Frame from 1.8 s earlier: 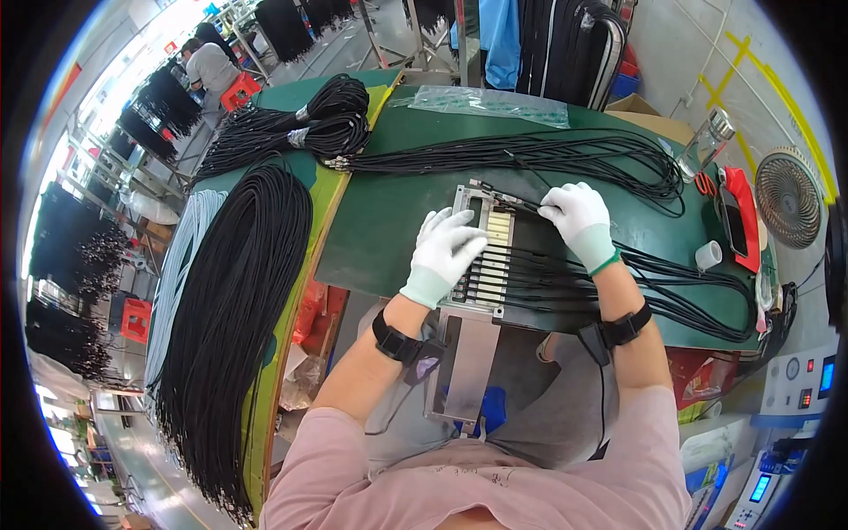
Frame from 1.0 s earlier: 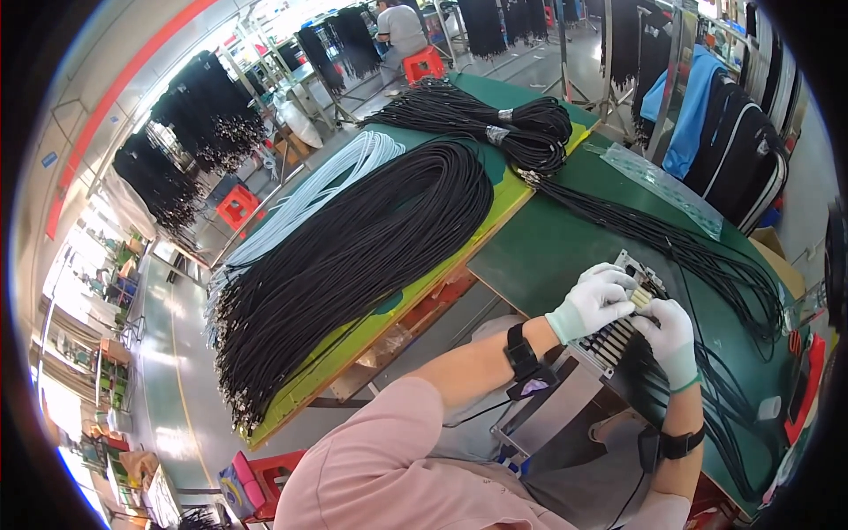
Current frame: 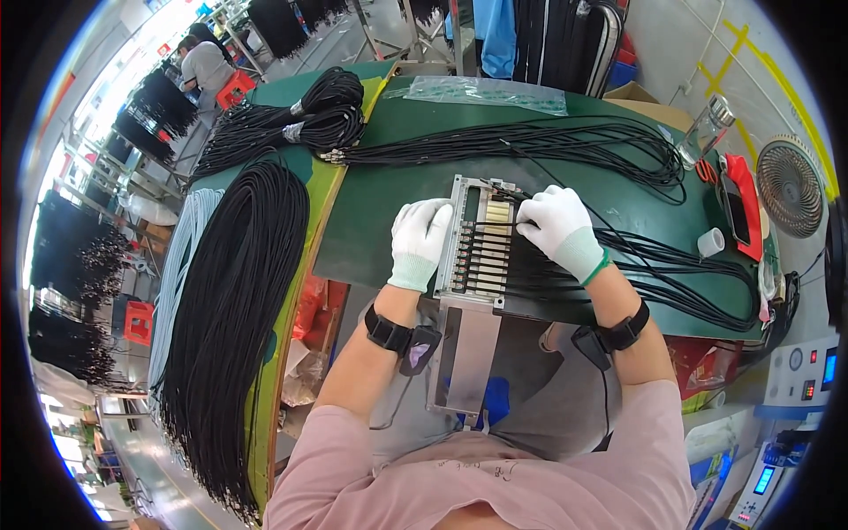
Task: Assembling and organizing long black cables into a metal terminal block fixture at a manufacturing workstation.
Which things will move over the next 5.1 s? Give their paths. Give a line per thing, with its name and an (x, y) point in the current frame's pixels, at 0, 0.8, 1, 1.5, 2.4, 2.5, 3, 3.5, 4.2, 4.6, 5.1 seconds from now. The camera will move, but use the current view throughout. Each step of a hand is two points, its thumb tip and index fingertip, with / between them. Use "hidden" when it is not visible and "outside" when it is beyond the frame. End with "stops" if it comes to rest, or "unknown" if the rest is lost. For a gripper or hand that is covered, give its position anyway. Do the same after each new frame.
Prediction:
left hand: (448, 211)/(445, 206) (491, 239)/(491, 223) (464, 212)/(464, 212) (468, 214)/(462, 214) (463, 213)/(463, 200) (485, 224)/(485, 206) (489, 235)/(492, 220) (475, 214)/(470, 212) (449, 202)/(450, 199) (449, 201)/(450, 195) (473, 215)/(472, 198)
right hand: (523, 225)/(528, 225) (554, 187)/(561, 184) (550, 197)/(553, 191) (490, 232)/(490, 223) (519, 219)/(523, 215) (517, 222)/(523, 217) (544, 195)/(551, 192) (491, 223)/(495, 214) (520, 208)/(525, 208) (519, 208)/(524, 207) (508, 213)/(516, 212)

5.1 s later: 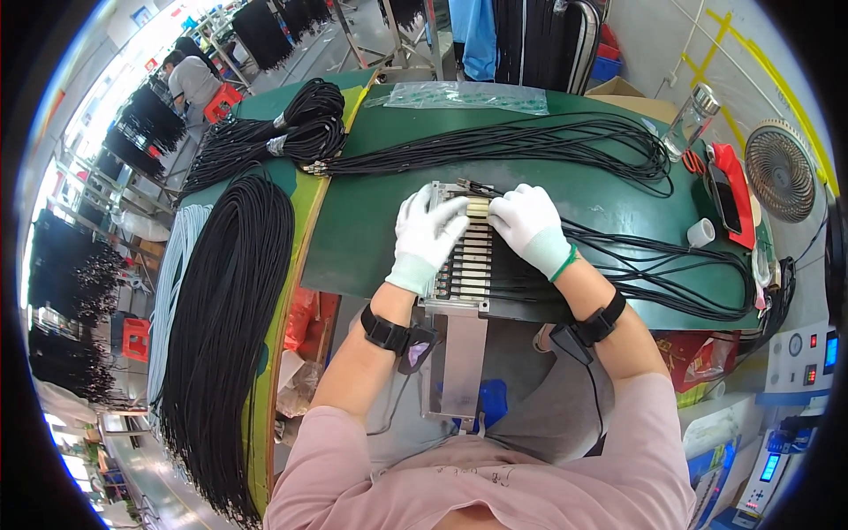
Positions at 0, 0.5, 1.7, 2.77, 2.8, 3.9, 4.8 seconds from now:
left hand: (457, 220)/(456, 204) (463, 222)/(460, 210) (432, 202)/(428, 209) (470, 224)/(467, 206) (469, 223)/(464, 206) (451, 206)/(449, 216) (434, 195)/(430, 202)
right hand: (492, 217)/(500, 215) (511, 190)/(519, 186) (500, 206)/(504, 203) (506, 194)/(514, 191) (507, 195)/(514, 193) (467, 216)/(472, 209) (489, 203)/(493, 200)

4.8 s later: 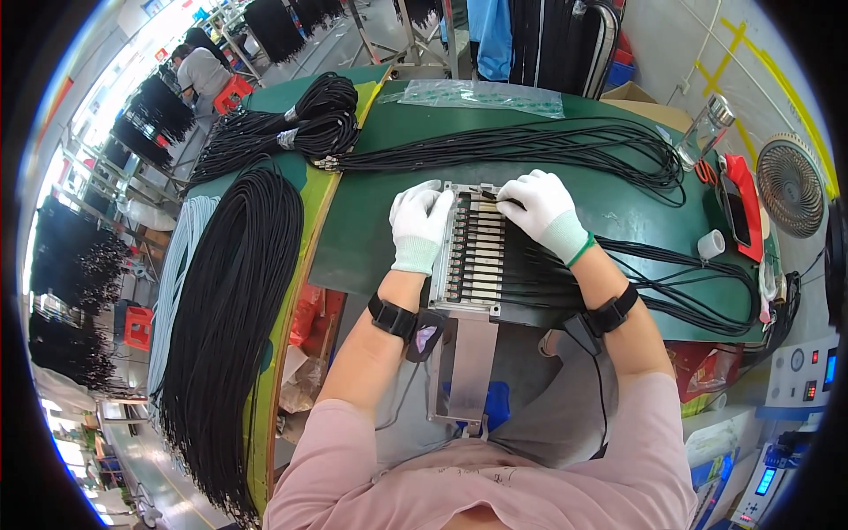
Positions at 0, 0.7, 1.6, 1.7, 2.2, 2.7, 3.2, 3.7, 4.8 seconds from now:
left hand: (446, 195)/(441, 201) (484, 219)/(481, 199) (482, 223)/(480, 205) (475, 212)/(470, 199) (460, 198)/(458, 197) (438, 193)/(437, 192) (439, 195)/(438, 190) (450, 217)/(452, 204) (430, 259)/(426, 232)
right hand: (502, 205)/(505, 202) (499, 202)/(505, 199) (506, 203)/(511, 203) (506, 201)/(511, 200) (482, 205)/(487, 200) (515, 194)/(518, 190) (507, 205)/(502, 204) (510, 218)/(493, 206) (513, 197)/(510, 161)

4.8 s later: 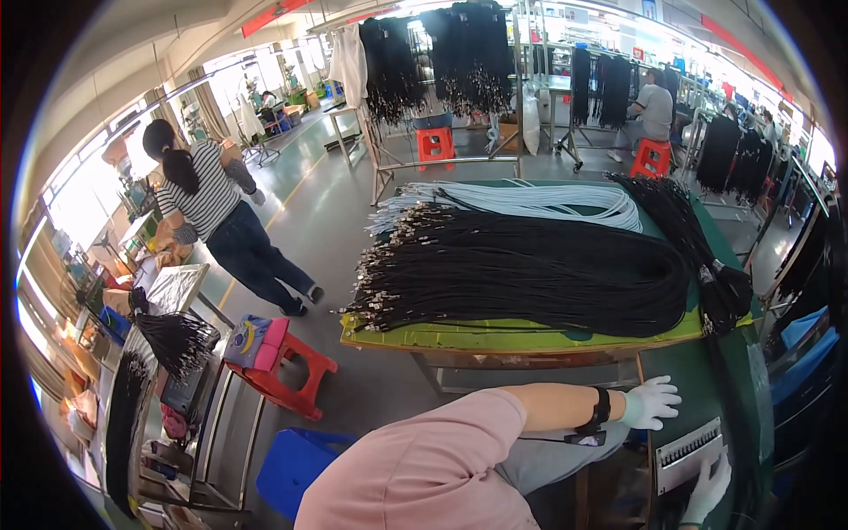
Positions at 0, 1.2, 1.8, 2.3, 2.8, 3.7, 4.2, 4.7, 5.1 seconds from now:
left hand: (654, 429)/(672, 417) (645, 432)/(665, 419) (676, 388)/(686, 380) outside outside outside outside outside outside
right hand: (703, 464)/(725, 448) (679, 437)/(709, 425) unknown

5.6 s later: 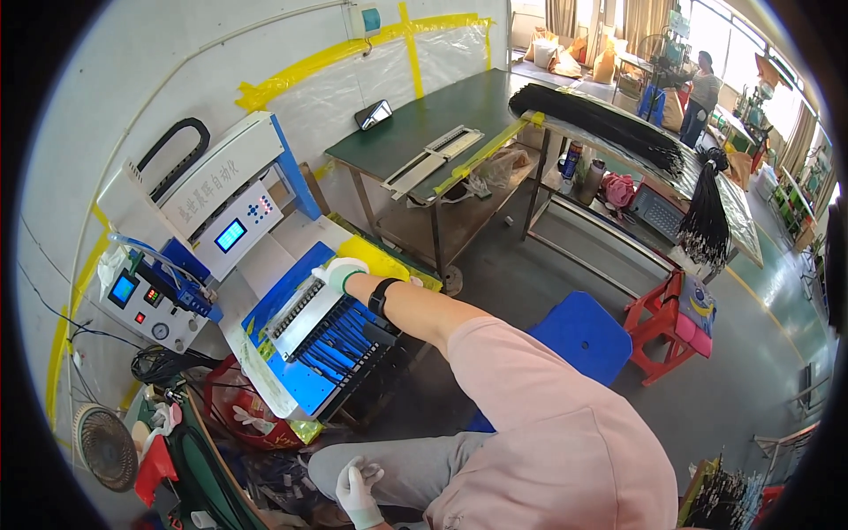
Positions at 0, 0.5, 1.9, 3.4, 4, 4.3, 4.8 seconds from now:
metal fixture loaded with black cables: (303, 317) (289, 338) (380, 485) stops
left hand: (349, 467)/(357, 459) (345, 472)/(333, 454) outside (378, 508)/(392, 499) (385, 506)/(393, 499) (387, 502)/(393, 494) (383, 499)/(387, 492)
right hand: (311, 272)/(329, 273) (298, 281)/(316, 285) (350, 461)/(365, 450) stops

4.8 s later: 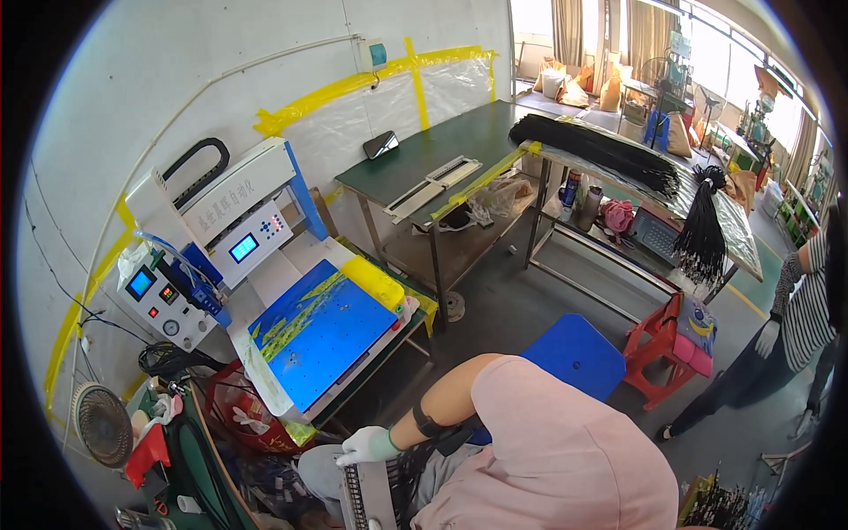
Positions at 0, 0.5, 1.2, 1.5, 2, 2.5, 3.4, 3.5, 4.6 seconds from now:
metal fixture loaded with black cables: (367, 494) (366, 497) (370, 505) (371, 504) (373, 509) (381, 514) outside outside outside
left hand: (368, 508)/(374, 503) (366, 515)/(368, 508) outside outside/(385, 524) outside/(388, 524) outside/(390, 527) outside outside outside
right hand: (337, 465)/(354, 458) (338, 465)/(352, 457) (337, 477)/(353, 466) (339, 476)/(354, 465) (339, 477)/(355, 468) (353, 486)/(359, 477) (340, 518)/(344, 503) (330, 522)/(333, 507) unknown

